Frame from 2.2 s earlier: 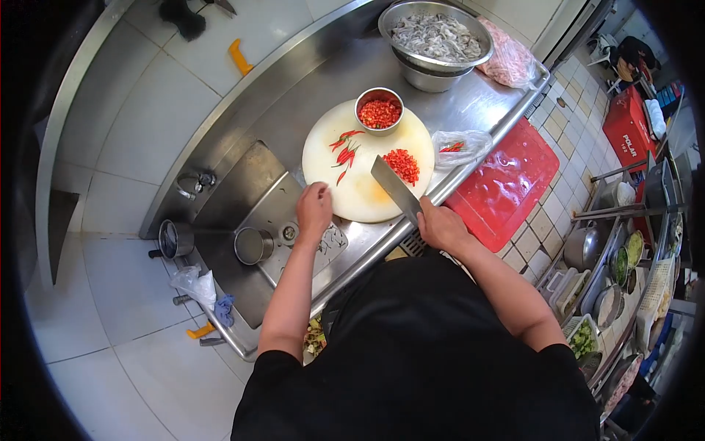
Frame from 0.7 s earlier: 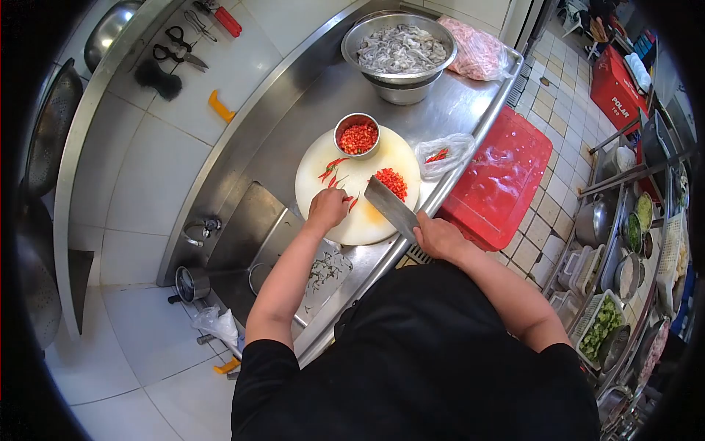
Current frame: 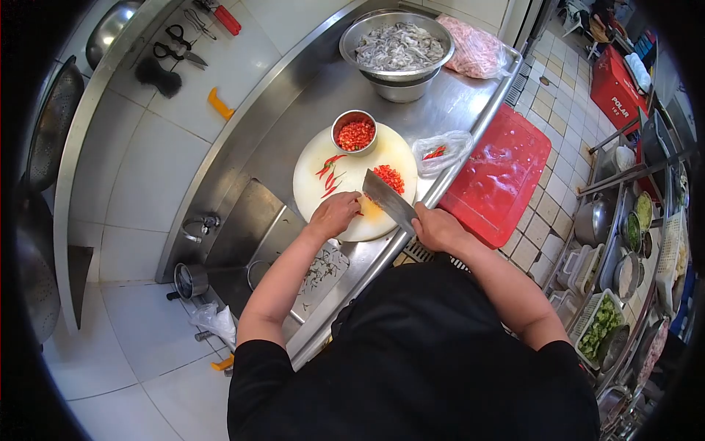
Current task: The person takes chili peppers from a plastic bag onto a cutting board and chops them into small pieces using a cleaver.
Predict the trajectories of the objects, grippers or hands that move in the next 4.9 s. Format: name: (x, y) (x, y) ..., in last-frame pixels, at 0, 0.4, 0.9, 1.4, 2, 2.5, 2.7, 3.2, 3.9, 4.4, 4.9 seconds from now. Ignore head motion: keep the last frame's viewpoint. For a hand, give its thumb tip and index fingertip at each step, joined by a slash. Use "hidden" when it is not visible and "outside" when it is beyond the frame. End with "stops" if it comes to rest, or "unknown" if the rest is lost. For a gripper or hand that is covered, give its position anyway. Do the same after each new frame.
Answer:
steel cleaver: (391, 202) (393, 202) (389, 206) (389, 203) (370, 199) (370, 204) (366, 201) (369, 208) (367, 206) (372, 213) (372, 213)
bunch of red chili peppers: (352, 208) (356, 211) (359, 213) (359, 216) (363, 216) (367, 214) stops
left hand: (356, 210)/(359, 207) (356, 218)/(355, 210) (353, 215)/(353, 208) (356, 215)/(354, 213) (363, 222)/(358, 220) (367, 220)/(362, 218) (367, 221)/(362, 219) stops
right hand: (416, 222)/(422, 216) (418, 224)/(425, 218) (415, 227)/(421, 221) (415, 223)/(421, 216) (401, 219)/(403, 212) (403, 226)/(405, 220) (399, 221)/(400, 214) (403, 232)/(403, 224) (400, 229)/(400, 218) (404, 234)/(404, 229) (407, 235)/(407, 225)

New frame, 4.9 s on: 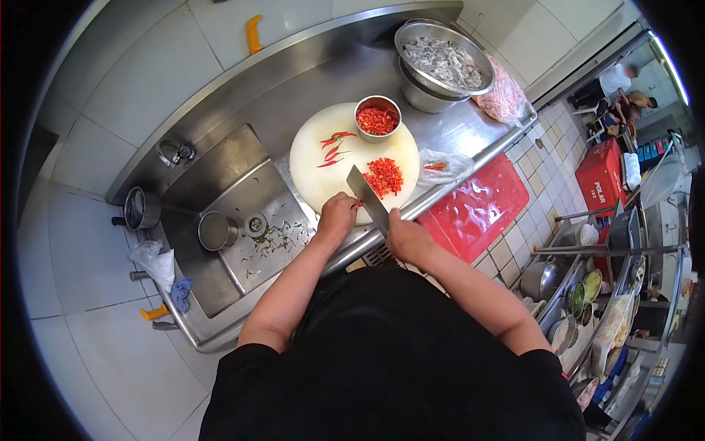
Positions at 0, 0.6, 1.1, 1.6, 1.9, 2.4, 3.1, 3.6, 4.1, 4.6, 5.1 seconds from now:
steel cleaver: (369, 200) (367, 195) (371, 205) (379, 200) (381, 205) (390, 205) (384, 201) (380, 196) (377, 194) (368, 184) (366, 193)
bunch of red chili peppers: (331, 158) (331, 158) (331, 158) (334, 154) (331, 159) (329, 171) (339, 194) (334, 196) (336, 199) (348, 200) (356, 200)
left hand: (357, 209)/(356, 205) (355, 207)/(353, 206) (313, 204)/(312, 203) (330, 156)/(328, 153) (330, 160)/(329, 156) (329, 164)/(337, 168) (340, 195)/(335, 192) (330, 196)/(326, 194) (331, 201)/(327, 195) (342, 206)/(342, 199) (348, 206)/(349, 205)
right hand: (396, 231)/(398, 222) (394, 226)/(395, 216) (396, 234)/(400, 224) (398, 232)/(404, 223) (401, 239)/(406, 229) (406, 240)/(412, 232) (402, 232)/(408, 225) (400, 226)/(405, 219) (398, 224)/(403, 218) (390, 217)/(393, 208) (393, 224)/(394, 216)

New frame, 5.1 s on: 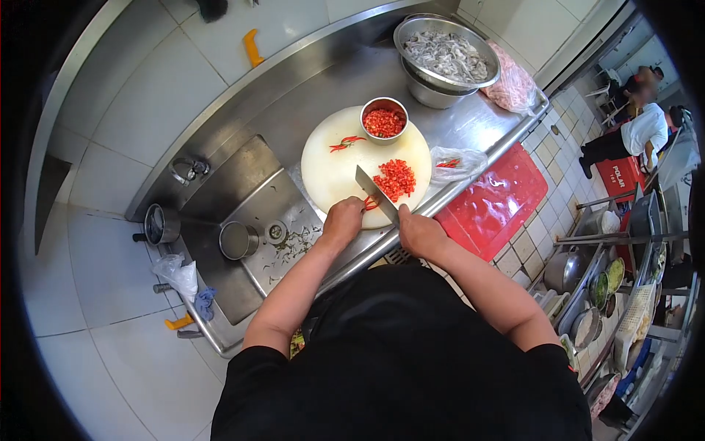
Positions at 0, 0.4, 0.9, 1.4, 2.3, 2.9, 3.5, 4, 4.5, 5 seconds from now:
steel cleaver: (378, 196) (378, 198) (372, 189) (375, 198) (376, 205) (370, 194) (375, 206) (375, 211) (389, 202) (390, 209)
bunch of red chili peppers: (346, 143) (346, 143) (346, 143) (346, 143) (346, 143) (346, 143) (346, 143) (346, 143) (346, 143) (353, 185)
left hand: (362, 211)/(362, 209) (364, 211)/(363, 209) (365, 210)/(365, 209) (364, 209)/(364, 209) (363, 212)/(360, 208) (361, 210)/(363, 211) (361, 207)/(361, 210) (304, 227)/(303, 224) (336, 147)/(333, 142) (347, 193)/(340, 194)
right hand: (406, 226)/(408, 218) (405, 231)/(406, 219) (401, 218)/(402, 211) (402, 229)/(404, 220) (405, 239)/(406, 226) (400, 222)/(400, 211) (403, 234)/(406, 226) (400, 233)/(405, 225) (408, 231)/(415, 224) (411, 236)/(418, 230)

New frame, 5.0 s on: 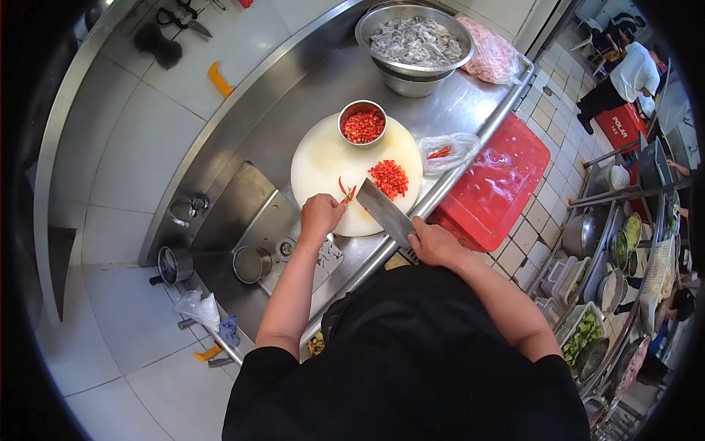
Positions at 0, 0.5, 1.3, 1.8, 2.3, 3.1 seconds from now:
bunch of red chili peppers: (347, 194) (340, 202) (340, 203) (339, 202) (338, 203) (331, 205)
left hand: (341, 204)/(335, 206) (347, 188)/(338, 189) (335, 198)/(339, 195) (333, 198)/(341, 195) (324, 195)/(335, 193) (317, 198)/(319, 197)

